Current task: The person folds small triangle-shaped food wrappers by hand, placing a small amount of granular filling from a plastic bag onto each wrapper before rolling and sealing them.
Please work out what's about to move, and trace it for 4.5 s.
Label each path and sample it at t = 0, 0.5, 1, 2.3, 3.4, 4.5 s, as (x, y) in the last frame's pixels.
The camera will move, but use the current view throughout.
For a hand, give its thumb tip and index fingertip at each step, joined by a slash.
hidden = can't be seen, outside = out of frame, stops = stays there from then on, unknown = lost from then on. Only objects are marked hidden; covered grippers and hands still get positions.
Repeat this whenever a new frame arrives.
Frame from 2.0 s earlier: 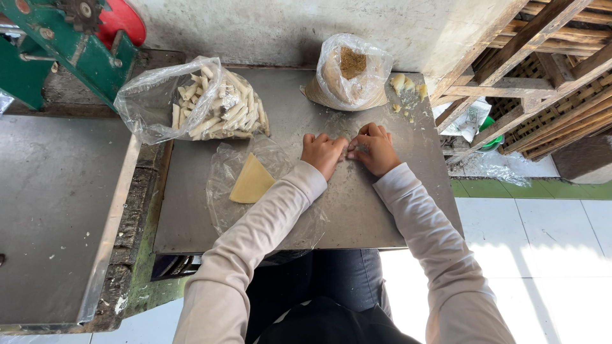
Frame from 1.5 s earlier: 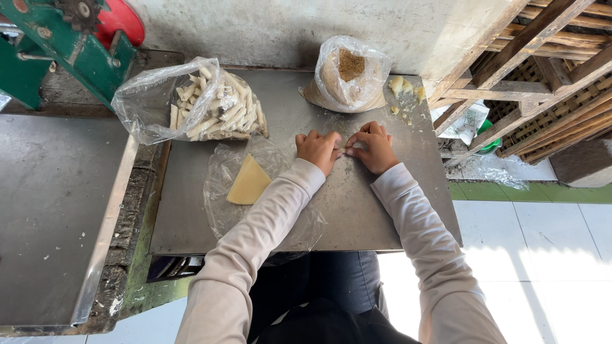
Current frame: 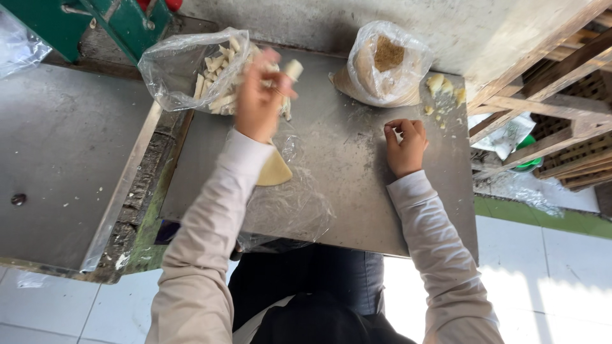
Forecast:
thin triangular pastry wrapper: (274, 169) (274, 169) (302, 161) (358, 169) stops
small clear plastic spoon: hidden hidden hidden hidden (405, 66) (422, 75)
left hand: (285, 83)/(275, 60) (264, 140)/(255, 118) (306, 157)/(306, 144) (345, 167)/(343, 142) (346, 172)/(342, 149) (342, 171)/(343, 150)
right hand: (387, 128)/(389, 128) (379, 131)/(382, 130) (424, 118)/(420, 112) (381, 156)/(364, 144) (409, 71)/(416, 62) (473, 77)/(454, 81)

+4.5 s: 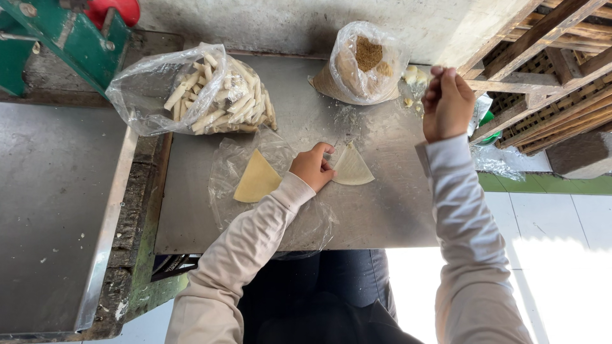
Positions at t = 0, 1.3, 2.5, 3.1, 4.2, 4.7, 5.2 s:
small clear plastic spoon: (404, 71) (406, 130) hidden hidden hidden hidden hidden
left hand: (334, 174)/(331, 152) (337, 163)/(334, 147) (343, 170)/(348, 152) (346, 172)/(350, 159) (347, 162)/(340, 153) (346, 158)/(347, 151) (345, 160)/(347, 154)
right hand: (453, 68)/(435, 74) (440, 131)/(426, 134) (359, 167)/(361, 164) (350, 185)/(348, 169) (352, 160)/(360, 159) stops

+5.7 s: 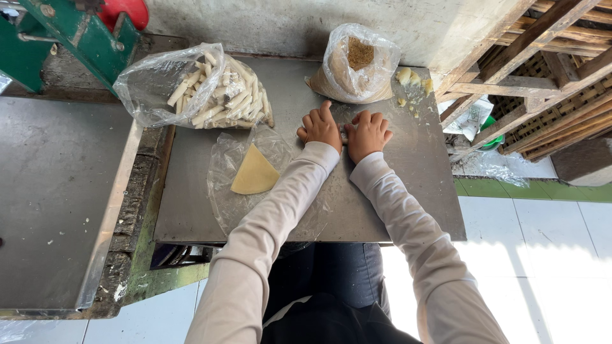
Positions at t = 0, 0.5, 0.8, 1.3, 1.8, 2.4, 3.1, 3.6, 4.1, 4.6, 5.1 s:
thin triangular pastry wrapper: (343, 132) (340, 135) (317, 104) hidden hidden hidden hidden hidden hidden hidden hidden
thin triangular pastry wrapper: (253, 173) (253, 173) (253, 173) (253, 173) (231, 174) (326, 124) (345, 157) stops
left hand: (336, 127)/(325, 102) (343, 144)/(340, 122) (317, 107)/(314, 100) (217, 104)/(192, 86) (225, 191)/(214, 175) (233, 192)/(223, 170) (329, 161)/(325, 145) stops
right hand: (346, 128)/(356, 121) (356, 108)/(361, 112) (358, 108)/(361, 113) (352, 112)/(356, 116) (240, 197)/(237, 183) (336, 117)/(334, 114) (421, 96)/(406, 80) (419, 100)/(401, 89) (373, 147)/(347, 140) (366, 153)/(340, 139) (380, 115)/(370, 99)

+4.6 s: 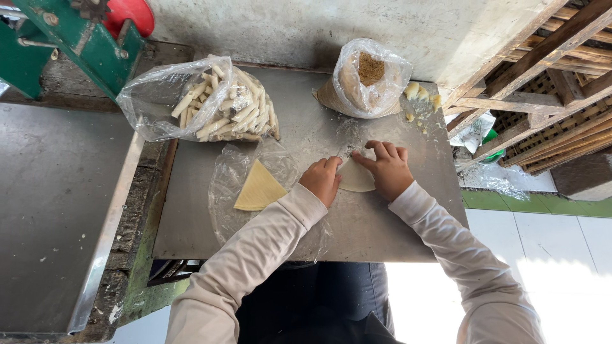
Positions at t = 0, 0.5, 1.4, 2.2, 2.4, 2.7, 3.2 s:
small clear plastic spoon: hidden hidden (380, 66) (371, 173) (371, 176) (383, 181) hidden
left hand: (340, 177)/(339, 162) (339, 178)/(335, 161) (338, 181)/(335, 163) (339, 178)/(336, 160) (340, 178)/(337, 160) (344, 174)/(339, 158) (350, 181)/(351, 162)
right hand: (377, 170)/(352, 156) (393, 133)/(384, 118) (409, 65)/(398, 67) (402, 171)/(391, 170) (396, 178)/(387, 177) (411, 184)/(404, 183) (372, 91)/(394, 60)

